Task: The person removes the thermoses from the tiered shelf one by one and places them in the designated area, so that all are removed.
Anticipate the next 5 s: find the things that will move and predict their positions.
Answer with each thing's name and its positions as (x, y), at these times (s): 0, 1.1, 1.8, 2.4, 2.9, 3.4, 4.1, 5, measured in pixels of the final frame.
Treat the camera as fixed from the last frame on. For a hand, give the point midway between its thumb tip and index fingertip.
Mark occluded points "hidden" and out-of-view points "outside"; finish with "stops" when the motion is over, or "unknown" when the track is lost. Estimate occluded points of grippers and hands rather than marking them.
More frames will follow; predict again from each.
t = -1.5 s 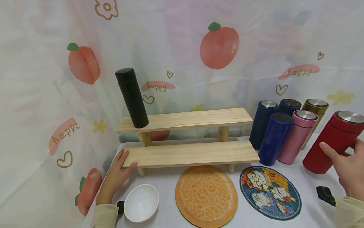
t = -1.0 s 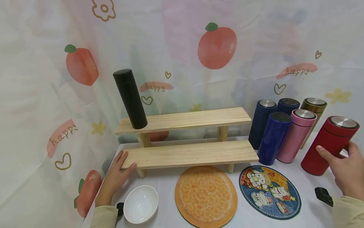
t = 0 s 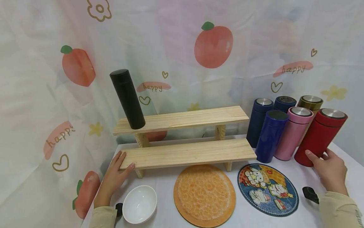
right hand: (324, 149) (327, 145) (346, 123) (316, 116) (275, 122) (240, 130) (191, 124) (157, 116)

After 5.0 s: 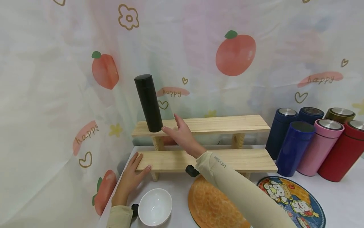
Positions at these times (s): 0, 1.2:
right hand: (175, 120) (156, 106)

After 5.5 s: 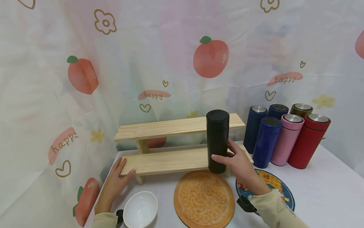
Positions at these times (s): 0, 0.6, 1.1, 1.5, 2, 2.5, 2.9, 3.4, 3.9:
black thermos: (217, 141) (234, 145) (251, 147) (262, 148) (277, 151) (280, 154) (278, 156) (281, 157) (282, 157)
right hand: (223, 145) (238, 149) (256, 151) (266, 152) (281, 152) (286, 154) (283, 156) (286, 157) (286, 155)

